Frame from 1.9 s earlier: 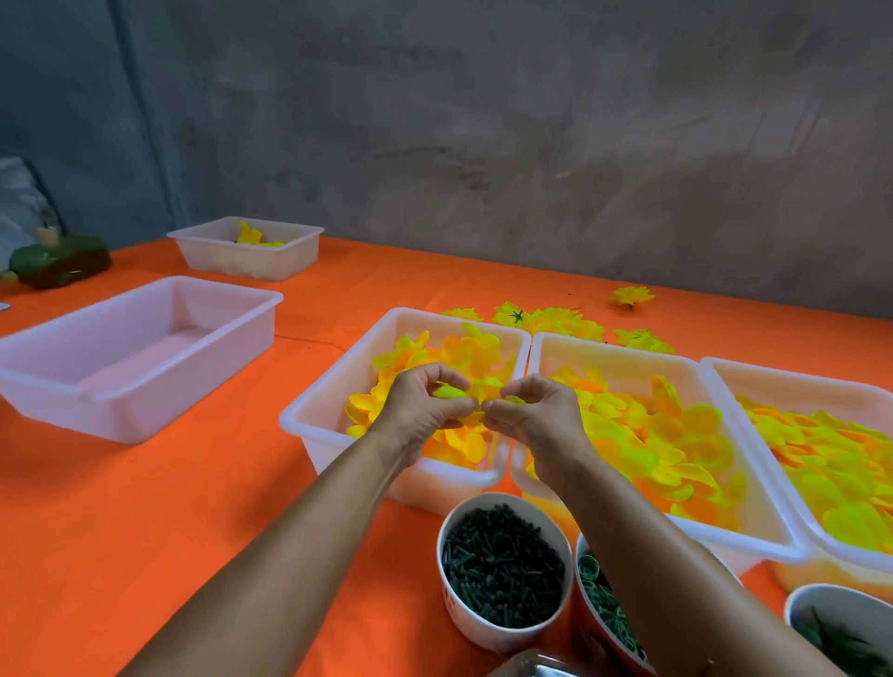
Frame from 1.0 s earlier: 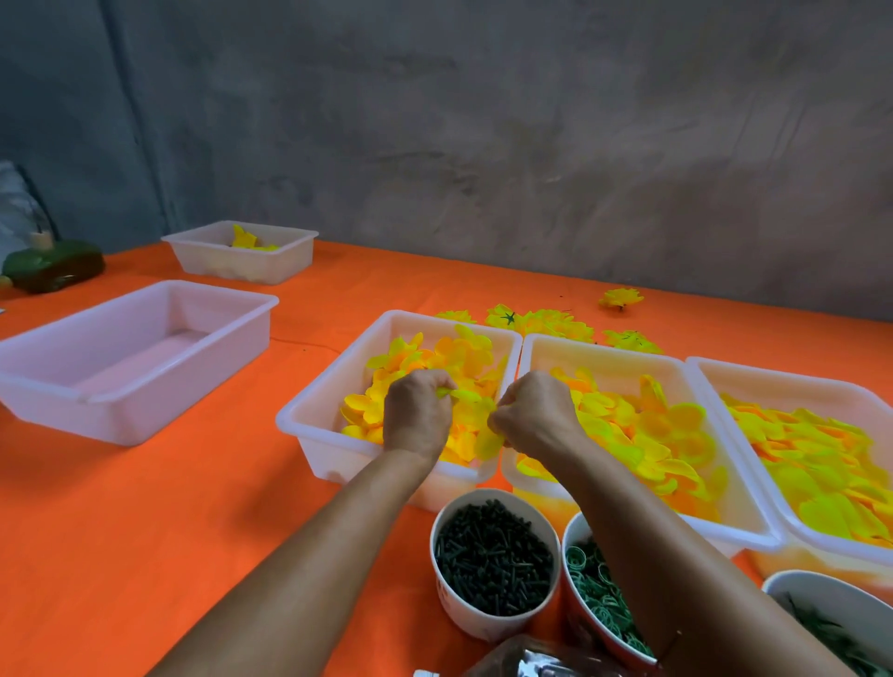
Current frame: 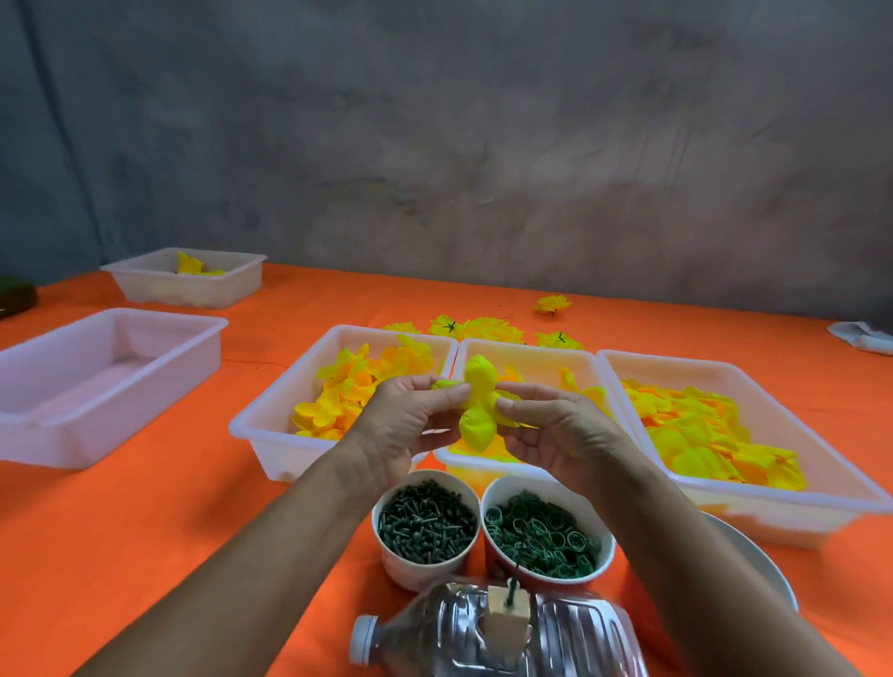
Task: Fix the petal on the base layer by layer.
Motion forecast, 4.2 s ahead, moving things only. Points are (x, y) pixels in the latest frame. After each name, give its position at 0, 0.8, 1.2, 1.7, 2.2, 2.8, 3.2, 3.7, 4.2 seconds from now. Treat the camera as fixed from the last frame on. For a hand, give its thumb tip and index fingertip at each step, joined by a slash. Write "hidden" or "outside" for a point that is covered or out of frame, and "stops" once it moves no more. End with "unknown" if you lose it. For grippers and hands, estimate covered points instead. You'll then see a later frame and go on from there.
small yellow four-lobed petal: (480, 401) (529, 456) (538, 469) (527, 486) (529, 468) (531, 458) (530, 505) (526, 527) (523, 533)
left hand: (473, 391)/(469, 393) (504, 454)/(505, 429) (536, 463)/(520, 453) (536, 493)/(527, 484) (518, 451)/(512, 455) (526, 450)/(535, 460) (522, 486)/(522, 496) (523, 513)/(526, 514) (527, 533)/(537, 524)
right hand: (494, 406)/(486, 394) (548, 470)/(520, 442) (547, 477)/(518, 443) (528, 500)/(512, 464) (527, 479)/(520, 437) (525, 441)/(525, 431) (525, 503)/(518, 471) (522, 520)/(518, 499) (518, 534)/(512, 501)

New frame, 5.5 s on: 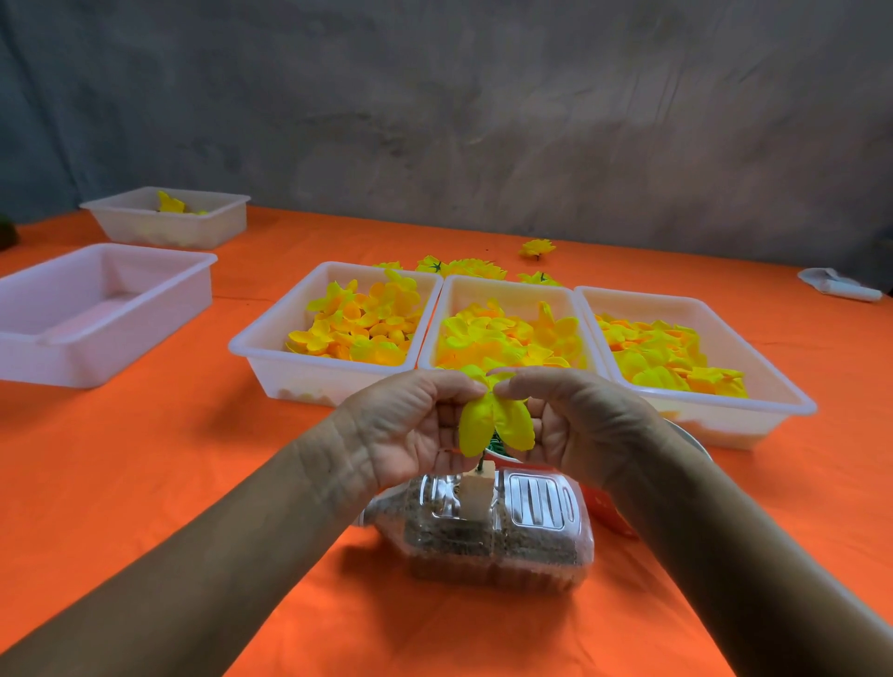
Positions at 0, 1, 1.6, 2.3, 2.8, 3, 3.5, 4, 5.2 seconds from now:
small yellow four-lobed petal: (493, 412) (491, 410) (488, 414) (487, 411) (487, 416) (489, 419) (488, 417) (486, 425) (482, 461)
left hand: (485, 395)/(496, 404) (483, 402)/(496, 413) (484, 393)/(490, 406) (484, 395)/(494, 403) (489, 393)/(495, 401) (488, 397)/(496, 405) (490, 407)/(504, 419) (482, 410)/(494, 423) (471, 448)/(475, 450)
right hand: (486, 397)/(479, 381) (494, 408)/(477, 391) (488, 403)/(478, 389) (485, 402)/(476, 379) (488, 399)/(466, 383) (488, 402)/(476, 384) (495, 414)/(474, 382) (489, 416)/(482, 403) (484, 456)/(480, 429)

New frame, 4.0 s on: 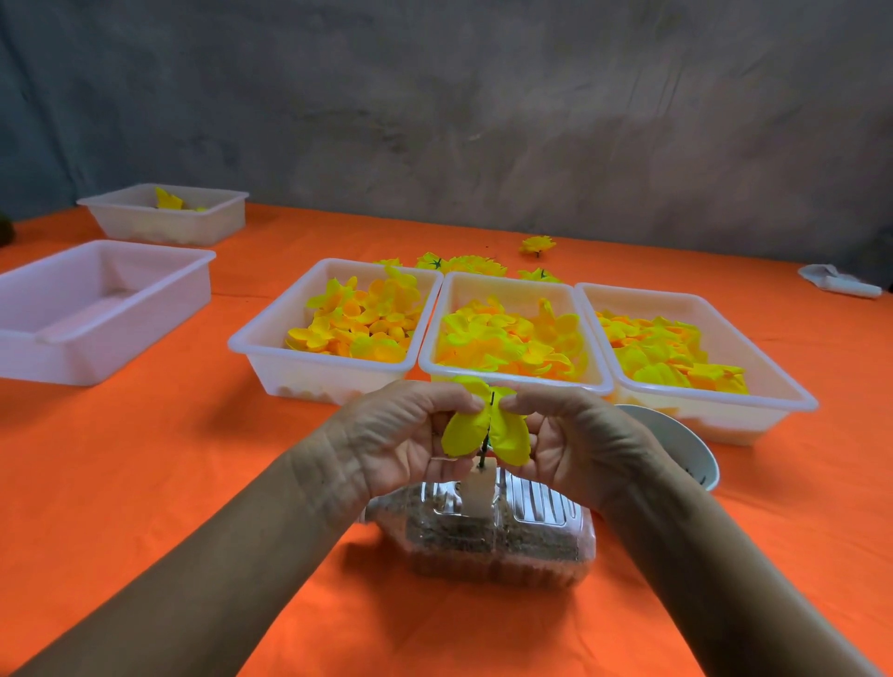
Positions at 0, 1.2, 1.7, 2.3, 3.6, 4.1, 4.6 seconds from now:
small yellow four-lobed petal: (488, 422) (484, 457) (487, 463) (485, 469) stops
left hand: (484, 406)/(496, 419) (473, 444)/(477, 446) (473, 429)/(471, 395) (507, 453)/(496, 444) stops
right hand: (491, 413)/(484, 399) (486, 453)/(482, 425) (499, 444)/(494, 413) (549, 390)/(541, 376) (508, 406)/(506, 399) (525, 406)/(517, 402) (509, 402)/(497, 386)

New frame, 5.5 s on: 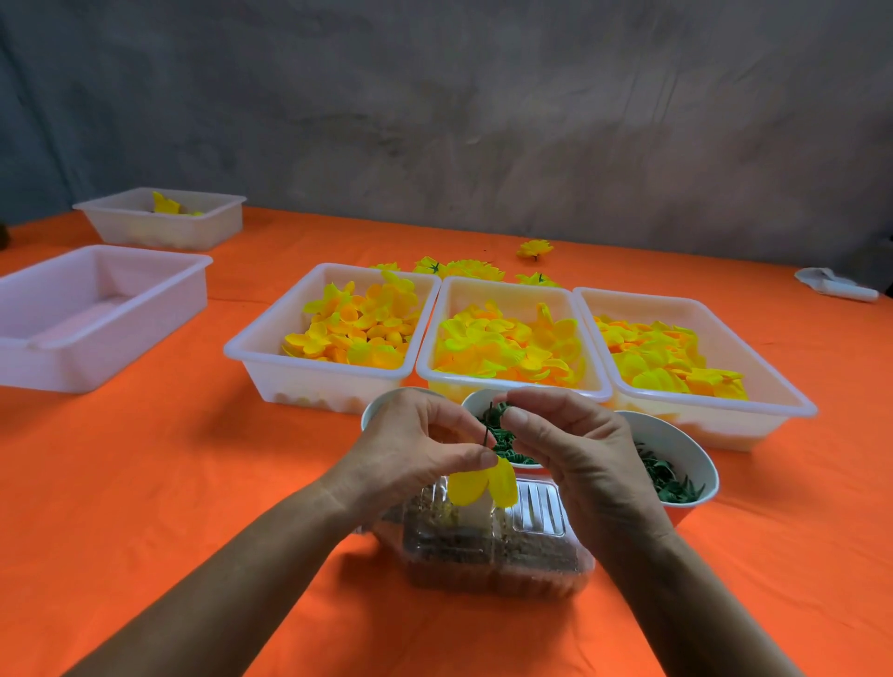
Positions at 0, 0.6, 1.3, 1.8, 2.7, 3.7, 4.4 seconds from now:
green plastic ring: (501, 409) (499, 412) (487, 406) (488, 411) (481, 426) (484, 452) (481, 462)
left hand: (503, 460)/(498, 447) (499, 428)/(499, 422) (502, 426)/(499, 423) (499, 424)/(492, 419) (461, 425)/(481, 427) (482, 449)/(481, 443) (473, 450)/(478, 443)
right hand: (512, 419)/(499, 396) (513, 431)/(501, 398) (492, 421)/(488, 391) (487, 424)/(485, 395) (475, 438)/(480, 416) (485, 457)/(475, 439) (498, 442)/(492, 428)

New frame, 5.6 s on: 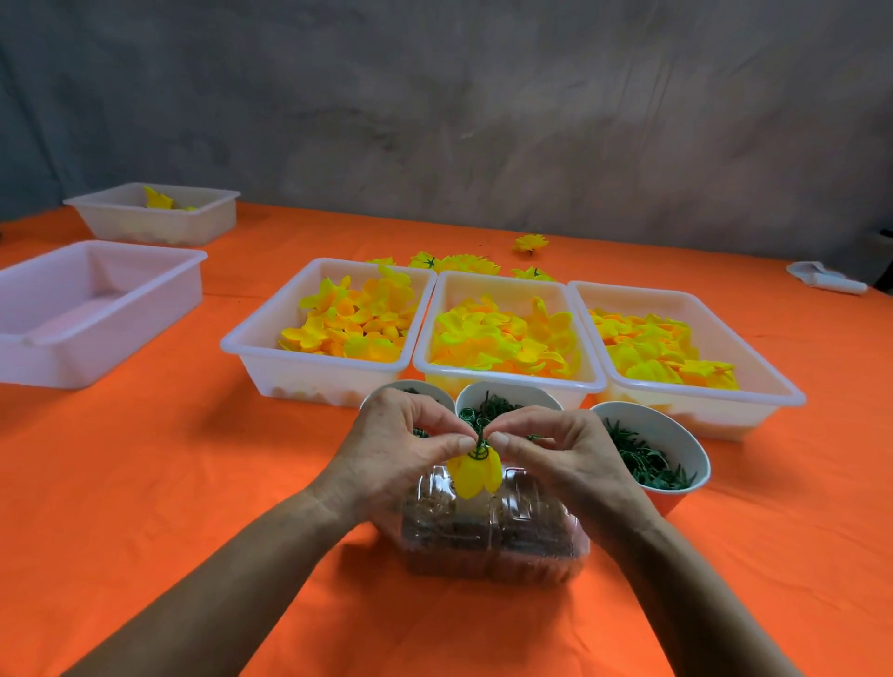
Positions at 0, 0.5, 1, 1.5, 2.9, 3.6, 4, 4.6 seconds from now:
large yellow four-lobed petal: hidden hidden hidden hidden (488, 325) (526, 327) (524, 329) (513, 351)
right hand: (485, 441)/(482, 441) (478, 451)/(482, 449) (493, 404)/(492, 403) (498, 356)/(494, 325) (480, 328)/(482, 330) (528, 315)/(532, 311) (534, 307)/(535, 311) (508, 324)/(512, 329)

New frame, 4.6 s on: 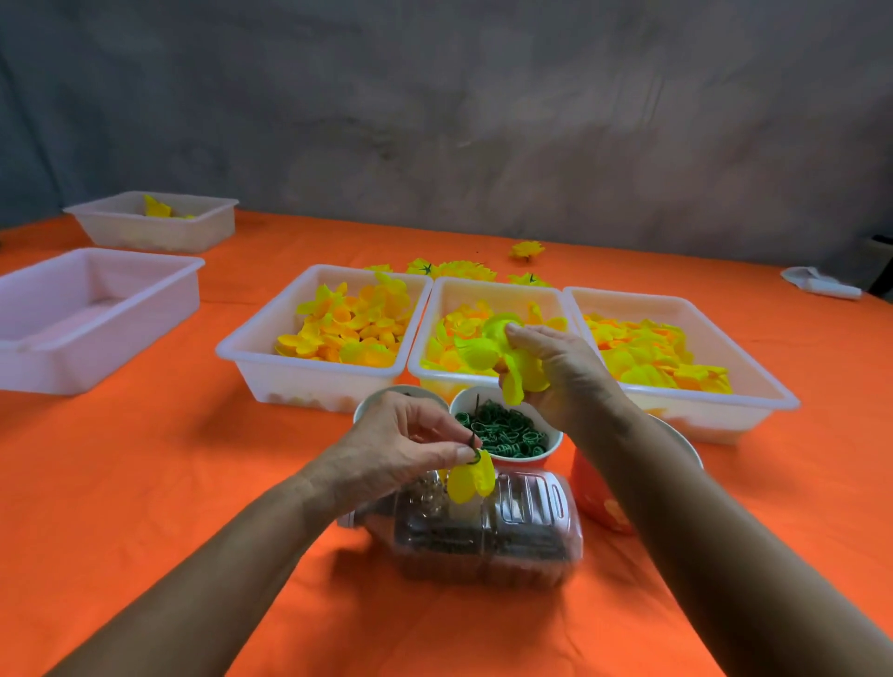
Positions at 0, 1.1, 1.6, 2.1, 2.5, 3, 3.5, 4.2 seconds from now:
large yellow four-lobed petal: (505, 355) (489, 357) (481, 375) (474, 364) (472, 391) (474, 398) (474, 416) (471, 444)
left hand: (472, 458)/(477, 447) (469, 348)/(462, 339) (479, 358)/(464, 349) (471, 363)/(461, 347) (468, 389)/(460, 363) (472, 398)/(464, 374) (470, 415)/(468, 388) (467, 440)/(464, 418)
right hand: (500, 328)/(505, 333) (499, 334)/(484, 325) (485, 385)/(483, 352) (469, 366)/(479, 343) (467, 394)/(478, 368) (470, 399)/(471, 378) (474, 418)/(474, 399) (473, 443)/(470, 426)

